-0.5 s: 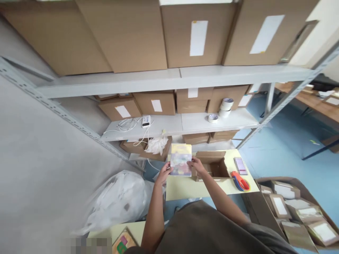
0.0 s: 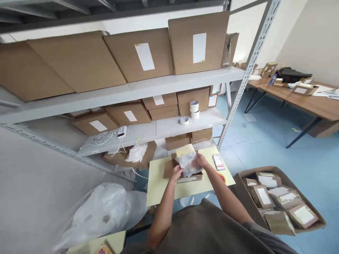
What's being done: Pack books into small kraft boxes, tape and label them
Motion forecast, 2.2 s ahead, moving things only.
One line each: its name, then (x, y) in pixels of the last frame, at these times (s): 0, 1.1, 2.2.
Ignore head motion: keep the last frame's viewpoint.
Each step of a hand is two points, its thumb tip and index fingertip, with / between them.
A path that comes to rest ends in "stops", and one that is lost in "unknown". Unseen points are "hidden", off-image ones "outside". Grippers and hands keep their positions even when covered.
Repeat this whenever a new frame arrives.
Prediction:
left hand: (186, 167)/(184, 167) (174, 167)/(173, 166) (177, 169)/(179, 157)
right hand: (195, 161)/(192, 158) (199, 173)/(198, 165) (199, 177)/(197, 167)

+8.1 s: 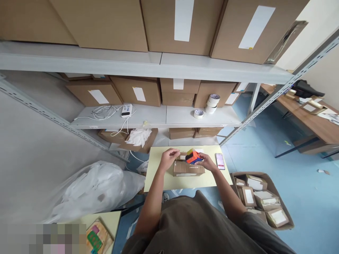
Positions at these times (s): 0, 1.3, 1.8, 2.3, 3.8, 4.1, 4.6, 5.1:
orange and blue tape dispenser: (194, 157) (189, 160) (183, 162) (157, 165) (191, 161) (196, 163) (197, 165) (201, 160)
left hand: (180, 153)/(180, 152) (176, 154)/(175, 152) (153, 174)/(152, 175) unknown
right hand: (194, 164)/(196, 160) (191, 166)/(193, 162) (185, 169)/(187, 166) (158, 173)/(162, 167) (191, 170)/(194, 165) (197, 172)/(199, 166) (197, 176)/(200, 166) (202, 170)/(205, 164)

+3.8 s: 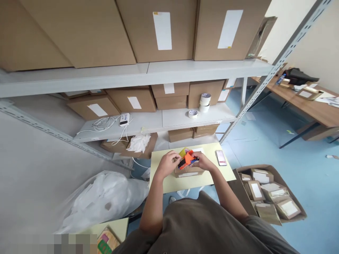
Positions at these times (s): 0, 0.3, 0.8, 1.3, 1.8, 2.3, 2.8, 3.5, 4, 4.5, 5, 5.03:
orange and blue tape dispenser: (188, 159) (192, 160) (193, 162) (197, 156) (194, 159) (196, 158) (195, 158) (186, 160) (186, 161) (187, 161) (193, 160) (194, 160)
left hand: (180, 158)/(182, 161) (187, 160)/(187, 162) (185, 161)/(187, 165) (186, 159)/(186, 160) (184, 160)/(189, 162) (173, 150)/(171, 152) (170, 153)/(168, 155) (175, 161)/(174, 165) (177, 159)/(176, 159) (179, 156)/(177, 152) stops
right hand: (189, 167)/(192, 162) (194, 168)/(196, 162) (194, 171)/(197, 162) (198, 165)/(201, 159) (195, 168)/(196, 160) (197, 165)/(198, 159) (195, 155)/(200, 158) (185, 159)/(192, 158) (186, 160)/(191, 158) (186, 161)/(191, 159) (192, 160)/(197, 158) (193, 160)/(198, 158)

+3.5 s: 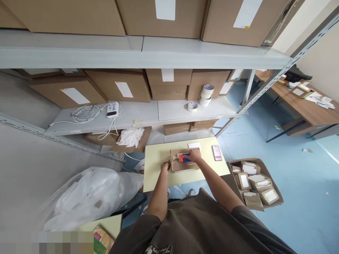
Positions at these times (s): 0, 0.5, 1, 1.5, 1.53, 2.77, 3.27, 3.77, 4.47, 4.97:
small kraft box: (184, 161) (185, 161) (185, 160) (186, 161) (186, 161) (170, 160) (166, 162) (188, 161) (175, 160) (177, 162)
orange and blue tape dispenser: (184, 157) (183, 158) (184, 158) (189, 157) (191, 157) (180, 156) (170, 159) (202, 158) (184, 157) (174, 160)
left hand: (172, 157)/(170, 161) (174, 156)/(172, 155) (176, 153)/(173, 148) (175, 152)/(174, 150) (175, 152)/(174, 150) (154, 154)/(152, 153) (158, 157)/(157, 155) (182, 156)/(181, 157) (161, 157)/(161, 161) (166, 157)/(166, 160)
right hand: (182, 156)/(190, 155) (183, 157)/(189, 155) (184, 158)/(189, 156) (190, 157)/(195, 155) (191, 157)/(196, 155) (181, 155)/(188, 156) (168, 159)/(175, 156) (202, 158)/(209, 159) (185, 157)/(191, 158) (173, 159)/(179, 158)

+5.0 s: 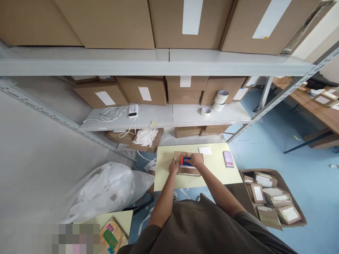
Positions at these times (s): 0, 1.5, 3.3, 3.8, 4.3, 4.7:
small kraft box: (188, 164) (185, 161) (188, 160) (191, 155) (189, 158) (189, 151)
orange and blue tape dispenser: (185, 161) (188, 158) (216, 168) stops
left hand: (178, 158)/(177, 160) (176, 154)/(177, 157) (183, 156)/(181, 160) (185, 162)/(181, 157) (185, 165)/(183, 162) (185, 159)/(180, 156)

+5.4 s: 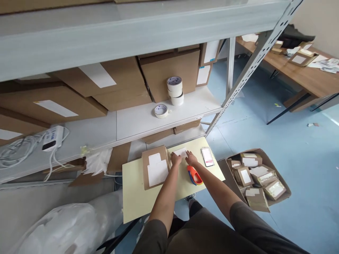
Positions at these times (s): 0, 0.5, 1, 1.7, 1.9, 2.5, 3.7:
white shipping label: (181, 153) (183, 152) (188, 152) (201, 151) (201, 151) (163, 174) (155, 161)
left hand: (180, 154)/(175, 152) (179, 155)/(177, 152) (185, 155)/(182, 154) (186, 152)/(183, 152) (187, 153)/(184, 152) (163, 184)/(164, 179) (158, 171)/(159, 164)
right hand: (187, 158)/(186, 152) (186, 161)/(183, 154) (192, 150)/(193, 151) (205, 150)/(205, 151) (206, 151)/(205, 151) (164, 170)/(162, 161) (170, 171)/(169, 173)

